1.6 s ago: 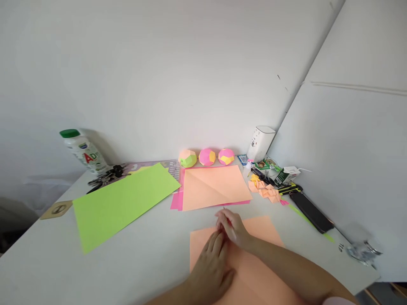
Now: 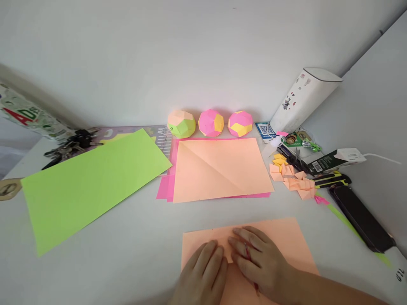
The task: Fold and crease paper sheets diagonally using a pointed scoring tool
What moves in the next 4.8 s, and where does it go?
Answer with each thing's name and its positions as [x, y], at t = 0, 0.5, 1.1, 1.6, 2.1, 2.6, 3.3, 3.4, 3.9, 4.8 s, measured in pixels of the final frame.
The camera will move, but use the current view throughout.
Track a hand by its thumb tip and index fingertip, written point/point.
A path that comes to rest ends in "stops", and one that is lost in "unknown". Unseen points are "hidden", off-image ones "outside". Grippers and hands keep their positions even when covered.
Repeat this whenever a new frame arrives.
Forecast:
thin red pointed scoring tool: [251, 263] [252, 255] [252, 253] stops
left hand: [219, 270]/[227, 259] [217, 264]/[225, 252] [216, 265]/[224, 252] [216, 264]/[223, 250] [215, 263]/[223, 249] [215, 262]/[223, 249] [216, 262]/[223, 248] [216, 262]/[223, 249] [215, 262]/[223, 249] [219, 264]/[227, 251]
right hand: [243, 261]/[233, 257] [243, 253]/[233, 249] [244, 252]/[232, 246] [247, 249]/[233, 245] stops

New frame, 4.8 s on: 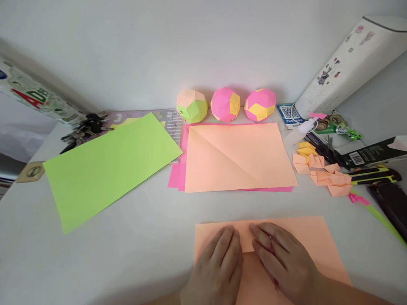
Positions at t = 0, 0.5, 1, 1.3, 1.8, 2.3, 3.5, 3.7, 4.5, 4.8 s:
thin red pointed scoring tool: [273, 251] [273, 252] [274, 252] [289, 273] [290, 234] [288, 237] [288, 237] [288, 237] [304, 223] [317, 211]
left hand: [236, 261]/[243, 248] [242, 259]/[249, 246] [240, 252]/[250, 236] [240, 253]/[246, 243] [236, 262]/[240, 254] [240, 262]/[242, 254] [240, 263]/[244, 252] [240, 264]/[244, 252] [238, 256]/[244, 250] [239, 257]/[248, 246]
right hand: [265, 245]/[252, 243] [265, 246]/[254, 243] [264, 247]/[256, 254] [268, 248]/[264, 257] [267, 220]/[267, 231] [268, 227]/[271, 233] [267, 228]/[272, 234] [268, 228]/[271, 234] [278, 212]/[283, 219] [299, 194]/[297, 196]

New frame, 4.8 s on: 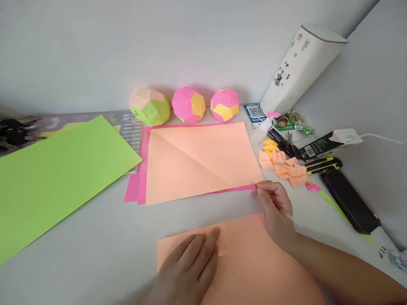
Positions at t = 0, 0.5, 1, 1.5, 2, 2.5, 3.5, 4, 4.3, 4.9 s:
large peach paper sheet: [238, 273] [238, 273] [238, 273] [238, 273] [233, 256] [242, 276] [242, 251] [239, 243] stops
small folded peach paper: [194, 246] [195, 247] [200, 246] [209, 230] [191, 294] outside [184, 294] outside outside outside
thin red pointed scoring tool: [276, 203] [275, 203] [272, 199] [274, 193] [270, 192] [238, 217] [205, 273] outside [225, 303] [227, 301]
left hand: [207, 264]/[217, 249] [203, 262]/[218, 249] [204, 260]/[222, 251] [205, 240]/[215, 238] [190, 303]/outside outside outside outside outside outside
right hand: [261, 189]/[260, 191] [259, 188]/[257, 192] [256, 187]/[254, 190] [259, 185]/[256, 184] [256, 186]/[254, 186] [230, 228]/[223, 222] [199, 266]/[189, 265] outside outside/[201, 296] outside/[207, 291]

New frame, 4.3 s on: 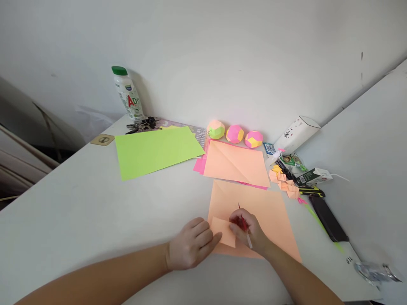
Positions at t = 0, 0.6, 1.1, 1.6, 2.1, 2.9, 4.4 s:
small folded peach paper: [223, 232] [224, 232] [221, 234] [217, 238] [215, 238] stops
thin red pointed scoring tool: [245, 225] [248, 220] [241, 226] [237, 232] [235, 234] stops
left hand: [214, 238]/[221, 236] [213, 239]/[214, 245] [215, 231]/[213, 237] [210, 225]/[209, 230] [205, 242]/[205, 237] [206, 246]/[208, 234] [206, 243]/[206, 234]
right hand: [230, 225]/[231, 222] [233, 220]/[235, 221] [229, 224]/[230, 227] [227, 225]/[225, 234] [226, 228]/[223, 235] stops

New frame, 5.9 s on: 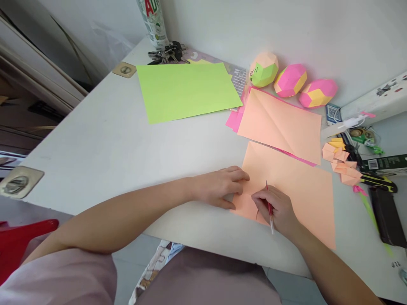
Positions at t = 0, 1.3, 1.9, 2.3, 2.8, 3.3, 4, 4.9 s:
thin red pointed scoring tool: [270, 208] [269, 206] [267, 207] [267, 210] [305, 238] [286, 245] stops
left hand: [235, 207]/[235, 199] [235, 207]/[234, 199] [237, 205]/[227, 212] [243, 216]/[245, 218] [242, 218]/[251, 220] [241, 220]/[252, 220] stops
right hand: [258, 198]/[254, 203] [258, 198]/[253, 204] [258, 198]/[253, 203] [259, 199]/[254, 205] [294, 225]/[272, 222] [269, 231]/[267, 233] [267, 228]/[267, 233] [267, 228]/[268, 236]

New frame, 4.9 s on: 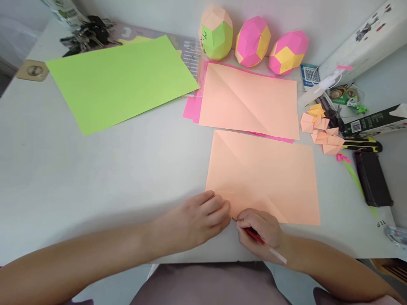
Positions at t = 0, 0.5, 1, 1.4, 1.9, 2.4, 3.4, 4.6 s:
large peach paper sheet: [263, 176] [263, 176] [263, 176] [257, 171] [254, 174] [254, 175] [247, 165] [243, 163]
small folded peach paper: [225, 203] [225, 204] [223, 204] [214, 194] [203, 188] [217, 209] [222, 194] [221, 193]
thin red pointed scoring tool: [259, 240] [259, 240] [271, 213] [257, 204] [250, 194] [258, 196] [252, 201] [249, 201]
left hand: [213, 222]/[228, 217] [214, 220]/[228, 217] [212, 204]/[223, 214] [209, 190]/[211, 178] [204, 185]/[196, 183] [223, 202]/[211, 197] [207, 188]/[211, 186] [209, 191]/[209, 199]
right hand: [243, 224]/[242, 234] [244, 224]/[242, 236] [249, 206]/[252, 211] [236, 197]/[238, 200] [234, 191]/[235, 195] [250, 181]/[239, 183] [235, 193]/[238, 196] [233, 192]/[235, 196]

